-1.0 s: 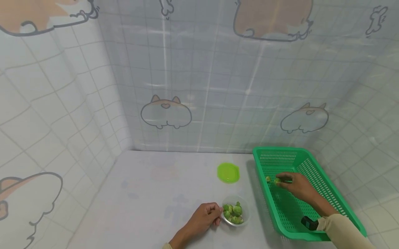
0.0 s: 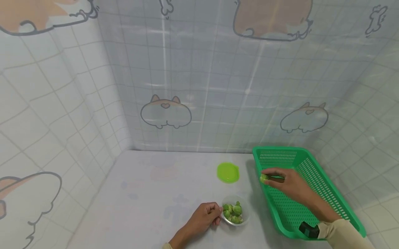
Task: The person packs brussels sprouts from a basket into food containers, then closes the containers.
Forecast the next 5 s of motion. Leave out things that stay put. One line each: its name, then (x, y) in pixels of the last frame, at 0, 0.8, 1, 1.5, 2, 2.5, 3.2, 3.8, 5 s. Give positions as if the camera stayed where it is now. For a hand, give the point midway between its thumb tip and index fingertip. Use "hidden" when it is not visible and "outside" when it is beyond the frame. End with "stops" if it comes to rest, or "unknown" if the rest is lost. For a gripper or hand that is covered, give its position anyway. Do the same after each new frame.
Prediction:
green brussels sprout: (264, 178) (242, 198) (239, 200) (234, 203) (231, 203) stops
right hand: (259, 179) (236, 199) (232, 202) (226, 205) (225, 206) (230, 199) (255, 180) (272, 174) (263, 177)

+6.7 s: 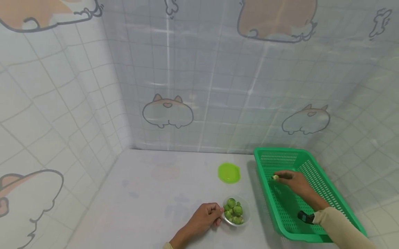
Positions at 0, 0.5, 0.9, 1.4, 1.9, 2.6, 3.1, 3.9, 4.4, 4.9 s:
small pale brussels sprout: (275, 177) (276, 177) (271, 179) (258, 185) (246, 201) (242, 215) stops
left hand: (217, 217) (217, 217) (217, 217) (218, 217) (217, 217) (217, 217) (217, 216) (215, 213) (212, 186) (211, 170)
right hand: (271, 177) (273, 178) (267, 180) (254, 186) (241, 202) (236, 219) (236, 220) (235, 205) (232, 175) (236, 173)

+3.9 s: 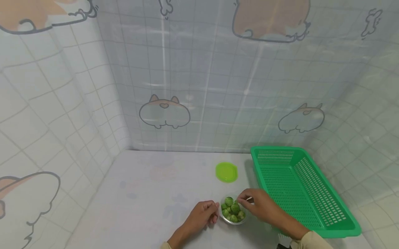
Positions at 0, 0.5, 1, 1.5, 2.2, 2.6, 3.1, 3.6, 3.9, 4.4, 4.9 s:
round lime-green lid: (226, 172) (226, 172) (226, 172) (227, 172) (226, 172) (225, 173) (223, 175) (228, 182) (232, 190) (234, 203) (234, 207)
left hand: (213, 212) (210, 185) (208, 170) (207, 167) (207, 173) (206, 173) (205, 175) (209, 185) (213, 192) (214, 205) (213, 212)
right hand: (233, 204) (229, 174) (233, 172) (234, 174) (233, 177) (233, 177) (230, 177) (237, 183) (239, 189) (243, 202) (242, 205)

